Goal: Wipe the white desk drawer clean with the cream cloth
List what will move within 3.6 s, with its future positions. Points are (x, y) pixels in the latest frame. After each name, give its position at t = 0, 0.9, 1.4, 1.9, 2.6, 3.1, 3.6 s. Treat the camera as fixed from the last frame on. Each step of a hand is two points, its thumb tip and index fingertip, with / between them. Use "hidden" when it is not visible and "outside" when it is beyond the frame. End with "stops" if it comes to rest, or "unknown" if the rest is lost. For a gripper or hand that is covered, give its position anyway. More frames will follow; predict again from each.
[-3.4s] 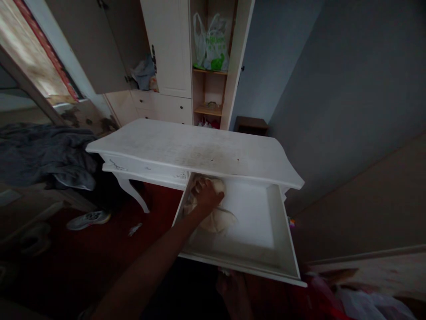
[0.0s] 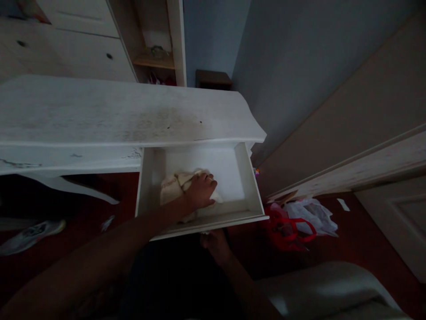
cream cloth: (183, 190) (175, 190) (175, 185) (177, 205) (184, 210) (228, 205) (185, 180)
white desk drawer: (198, 188) (206, 190) (208, 191) (209, 193) (208, 189) stops
left hand: (214, 200)/(213, 185) (189, 168)/(177, 157) (191, 162)/(180, 152) (194, 185)/(178, 176) (182, 219)/(188, 196) (231, 201)/(238, 194) (187, 162)/(194, 151)
right hand: (207, 227)/(204, 230) (208, 228)/(206, 234) (208, 228)/(207, 232) (208, 230)/(208, 235) (208, 230)/(209, 232) (209, 228)/(210, 236) (209, 228)/(210, 237)

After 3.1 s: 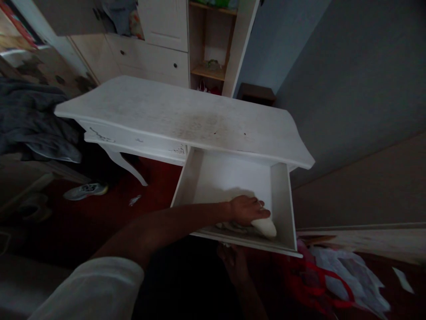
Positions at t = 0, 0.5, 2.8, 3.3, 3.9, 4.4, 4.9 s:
cream cloth: (253, 224) (216, 184) (259, 229) (261, 204) (242, 204) (223, 206) (209, 187)
white desk drawer: (234, 199) (234, 200) (225, 196) (222, 198) (223, 200) (226, 200) (228, 199)
left hand: (258, 220)/(266, 216) (223, 167)/(231, 159) (294, 255)/(286, 235) (300, 194)/(280, 189) (263, 174)/(257, 167) (239, 208)/(239, 186) (223, 190)/(230, 180)

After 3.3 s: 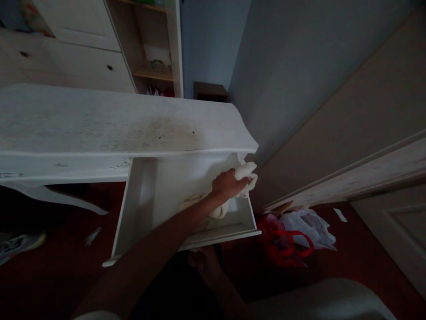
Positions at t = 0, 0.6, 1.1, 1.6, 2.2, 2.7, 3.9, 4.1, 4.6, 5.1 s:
cream cloth: (223, 197) (208, 203) (187, 212) (169, 197) (164, 181) (205, 172) (211, 199) (195, 201) (163, 218) (165, 212)
white desk drawer: (185, 204) (187, 206) (191, 204) (192, 202) (196, 202) (190, 205) (188, 200) (190, 200) (195, 199) (197, 201)
left hand: (251, 178)/(237, 178) (220, 169)/(215, 163) (203, 209)/(200, 186) (185, 195)/(191, 183) (178, 165)/(178, 163) (223, 163)/(223, 162) (230, 220)/(229, 223) (213, 224)/(215, 227) (153, 234)/(180, 211) (148, 220)/(176, 197)

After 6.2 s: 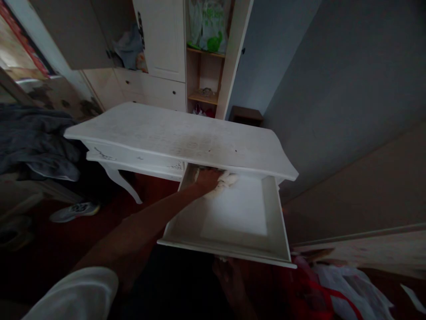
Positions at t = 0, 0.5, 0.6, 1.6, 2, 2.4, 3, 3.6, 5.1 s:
cream cloth: (220, 182) (243, 186) (245, 189) (204, 141) stops
white desk drawer: (228, 213) (227, 213) (226, 212) (224, 213) (224, 210) (224, 208) (228, 208) (229, 202) (228, 178)
left hand: (218, 181)/(223, 174) (251, 187)/(256, 187) (253, 193)/(259, 194) (204, 138)/(197, 125) (198, 137)/(188, 128) (197, 136)/(186, 131) stops
right hand: (226, 254)/(223, 256) (226, 254)/(223, 260) (226, 253)/(223, 258) (230, 256)/(215, 261) (232, 257)/(219, 273) (230, 259)/(220, 272) (236, 255)/(221, 260) (234, 236)/(220, 240) (234, 174)/(225, 180)

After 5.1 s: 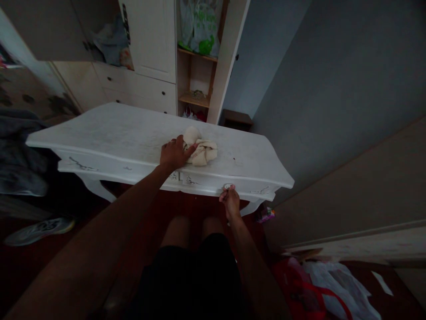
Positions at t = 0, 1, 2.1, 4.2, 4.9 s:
cream cloth: (200, 148) (195, 148) (224, 197) (267, 204) (242, 199)
left hand: (195, 145)/(184, 140) (188, 149)/(184, 142) (220, 191)/(215, 182) (263, 194)/(265, 192) (233, 184)/(235, 177)
right hand: (233, 184)/(224, 190) (252, 167)/(249, 179) (266, 155)/(262, 163) (267, 154)/(264, 162) (270, 156)/(265, 162)

